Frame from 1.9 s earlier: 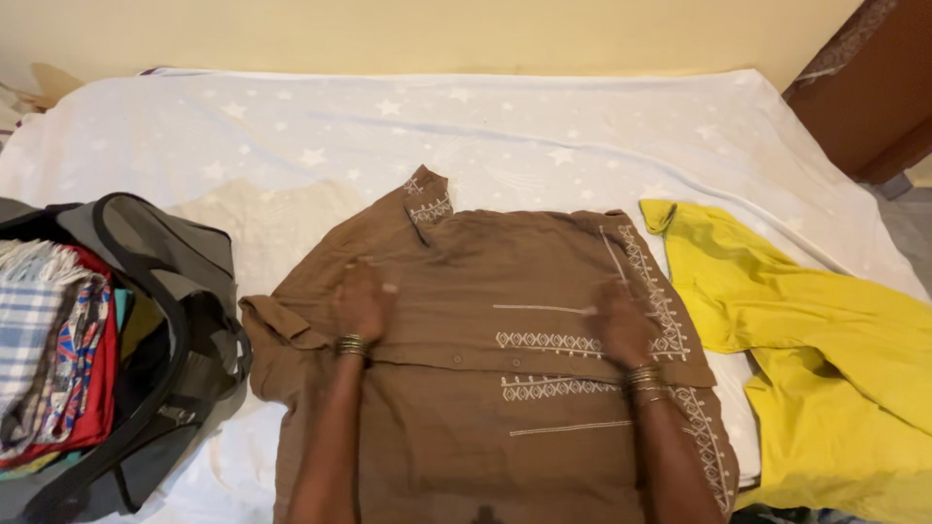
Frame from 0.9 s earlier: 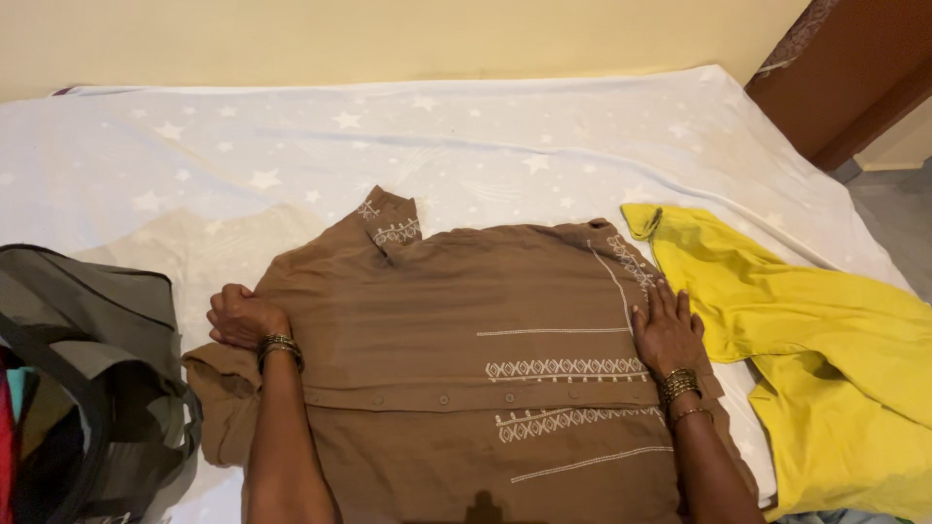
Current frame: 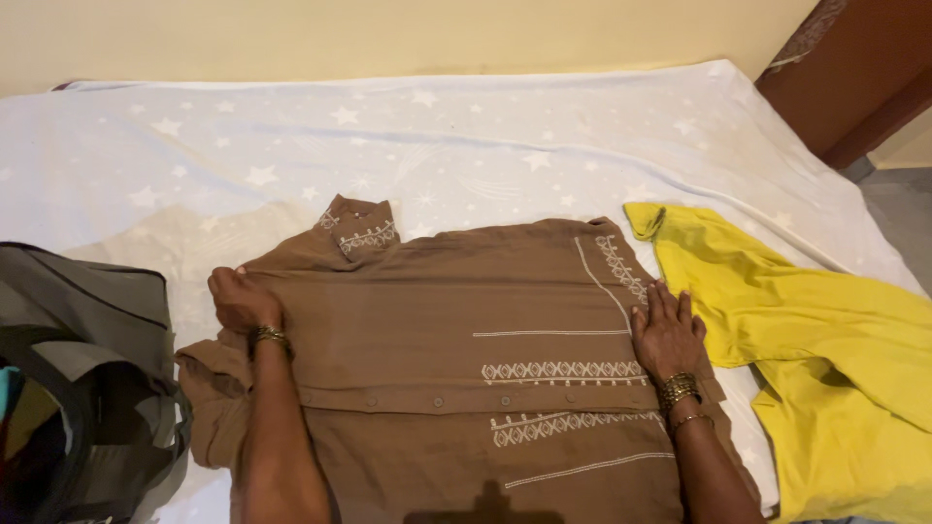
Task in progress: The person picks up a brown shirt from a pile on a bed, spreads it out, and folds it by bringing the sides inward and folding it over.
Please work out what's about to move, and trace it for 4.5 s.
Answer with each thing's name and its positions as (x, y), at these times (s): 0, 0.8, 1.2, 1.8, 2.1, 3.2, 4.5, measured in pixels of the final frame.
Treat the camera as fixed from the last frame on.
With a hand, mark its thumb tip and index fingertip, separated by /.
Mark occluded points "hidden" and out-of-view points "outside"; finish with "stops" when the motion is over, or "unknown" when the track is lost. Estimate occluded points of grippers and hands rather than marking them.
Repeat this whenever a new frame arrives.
brown embroidered shirt: (459, 399) (488, 413) (465, 447) (482, 468) (476, 484) (477, 481) outside
left hand: (238, 270)/(240, 280) (353, 464)/(338, 421) outside outside outside (270, 445)/(237, 466) outside
right hand: (636, 311)/(653, 285) (603, 403)/(617, 361) (743, 501)/(759, 485) outside outside (670, 440)/(717, 432) outside

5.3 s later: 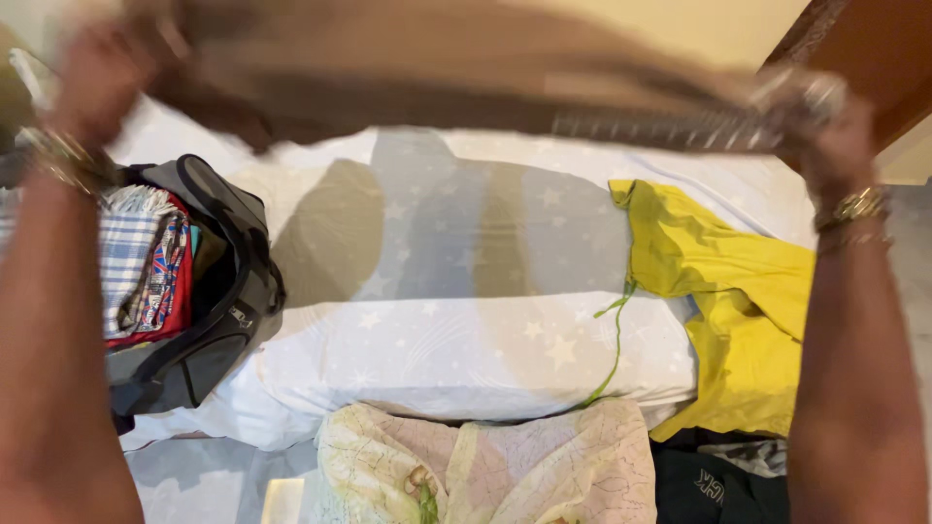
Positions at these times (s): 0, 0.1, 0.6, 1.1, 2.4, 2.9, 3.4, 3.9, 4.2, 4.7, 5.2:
brown embroidered shirt: (466, 73) (478, 112) (501, 279) (502, 278) (505, 311) (510, 340) (508, 172) (510, 18) (503, 209) (497, 261) (487, 255)
left hand: (165, 96)/(182, 89) (217, 156)/(237, 152) (336, 360)/(311, 368) (297, 351)/(286, 357) (396, 327)/(374, 301) (336, 513)/(351, 481) (293, 52)/(279, 21) (213, 21)/outside (305, 349)/(328, 317) (379, 373)/(382, 369) (367, 327)/(353, 298)
right hand: (780, 117)/(786, 102) (752, 162)/(750, 153) (661, 314)/(663, 307) (735, 327)/(732, 315) (703, 356)/(688, 341) (728, 492)/(708, 467) (749, 145)/(759, 122) (845, 55)/(852, 42) (742, 237)/(737, 235) (636, 336)/(645, 327) (579, 299)/(594, 269)

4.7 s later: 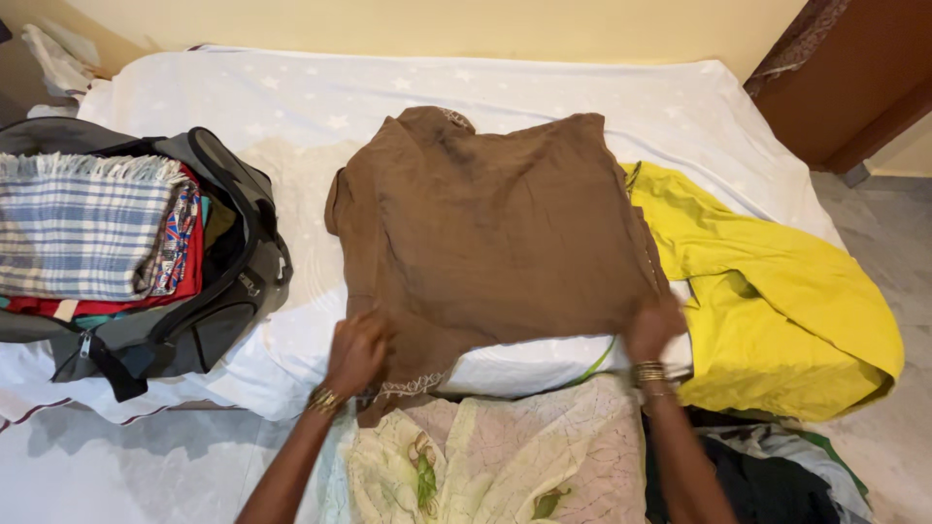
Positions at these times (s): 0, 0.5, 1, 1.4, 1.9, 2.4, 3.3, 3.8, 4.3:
left hand: (383, 337)/(386, 334) (371, 297)/(358, 269) (368, 297)/(354, 270) (366, 297)/(349, 272) (366, 298)/(349, 275) (367, 296)/(351, 274) (368, 291)/(354, 271) stops
right hand: (632, 310)/(642, 301) (578, 274)/(593, 246) (450, 295)/(451, 258) (585, 227)/(595, 206) (530, 281)/(526, 253) (572, 285)/(579, 279) (671, 317)/(688, 327) (692, 320)/(704, 325) (627, 289)/(642, 279)

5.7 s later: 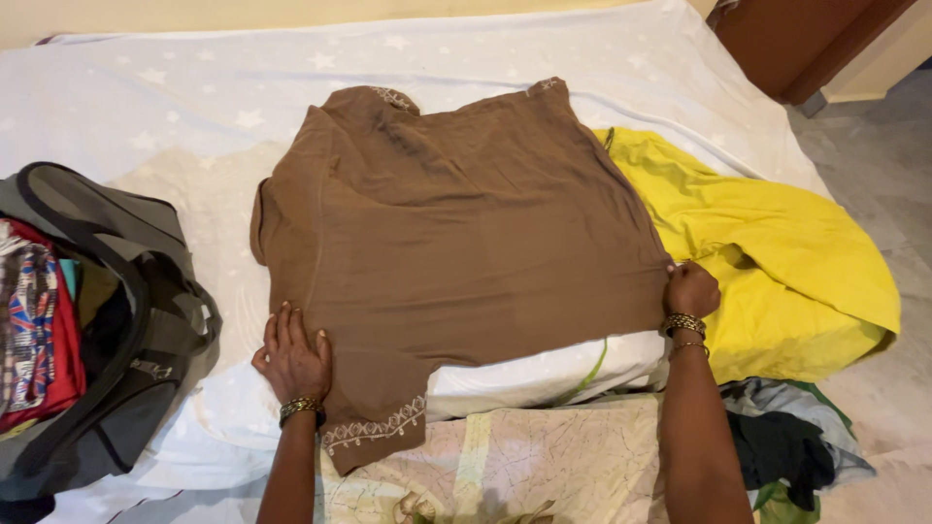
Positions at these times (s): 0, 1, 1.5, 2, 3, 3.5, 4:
brown embroidered shirt: (459, 236) (460, 237) (459, 241) (463, 248) (457, 247) (468, 254) (476, 257)
left hand: (321, 332)/(296, 308) (313, 333)/(289, 306) (309, 336)/(284, 310) (308, 332)/(283, 307) (329, 382)/(299, 355) (360, 411)/(352, 404) (326, 405)/(324, 399)
right hand: (671, 266)/(679, 273) (603, 254)/(642, 237) (471, 295)/(467, 257) (404, 348)/(393, 303) (570, 310)/(595, 286) (579, 350)/(596, 322) (565, 358)/(567, 331)

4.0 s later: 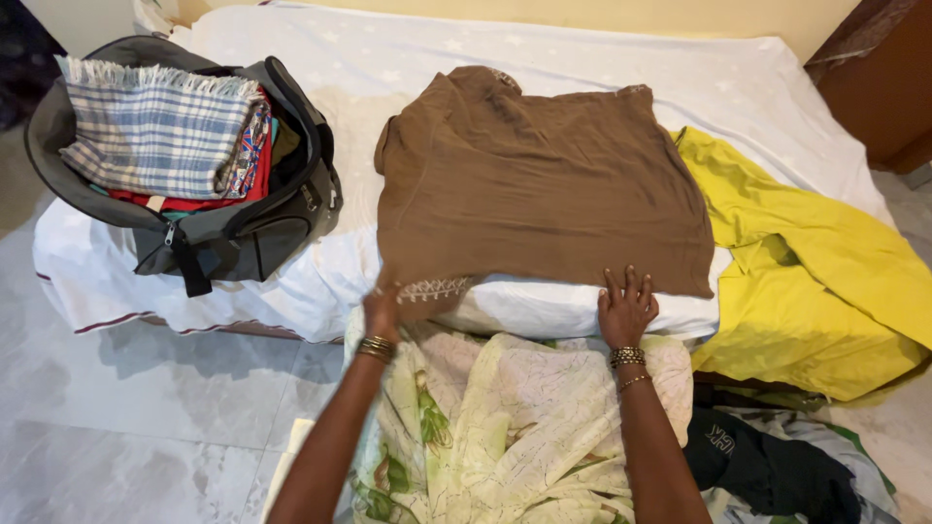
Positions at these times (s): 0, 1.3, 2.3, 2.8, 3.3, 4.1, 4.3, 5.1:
brown embroidered shirt: (542, 189) (546, 193) (546, 168) (548, 125) (552, 197) (549, 200) (546, 204) (552, 208)
left hand: (399, 284)/(397, 283) (381, 260)/(379, 266) (413, 218)/(379, 178) (377, 141)/(388, 119) (393, 285)/(390, 262) (371, 227)/(380, 196) (391, 237)/(380, 220) (441, 366)/(451, 360)
right hand: (601, 291)/(607, 268) (462, 299)/(461, 295) (685, 271)/(684, 260) (800, 213)/(798, 202) (741, 304)/(742, 299) (598, 275)/(609, 250) (598, 276)/(610, 251) (545, 323)/(533, 289)

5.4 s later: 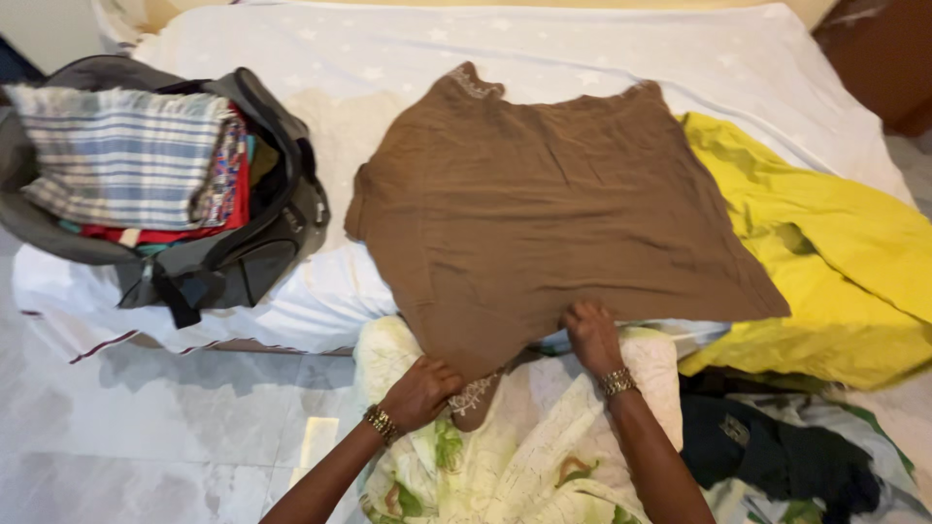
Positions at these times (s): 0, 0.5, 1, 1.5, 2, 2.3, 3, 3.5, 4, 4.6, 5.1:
brown embroidered shirt: (546, 213) (538, 211) (545, 212) (537, 211) (537, 210) (537, 215) (556, 221) (549, 220) (547, 214) (532, 196) (535, 202)
left hand: (455, 405)/(462, 391) (438, 403)/(463, 387) (447, 405)/(451, 398) (446, 408)/(452, 402) (445, 408)/(447, 399) (444, 410)/(446, 406) (446, 422)/(451, 408) (449, 417)/(464, 401) (441, 245)/(440, 229) (426, 282)/(403, 259) (411, 292)/(403, 262)
right hand: (567, 331)/(562, 328) (711, 315)/(720, 306) (795, 289)/(805, 289) (573, 308)/(575, 273) (715, 265)/(737, 242) (603, 267)/(622, 246) (708, 234)/(731, 213) (764, 307)/(788, 312) (778, 271)/(784, 277) (749, 271)/(764, 262) (736, 262)/(760, 245)

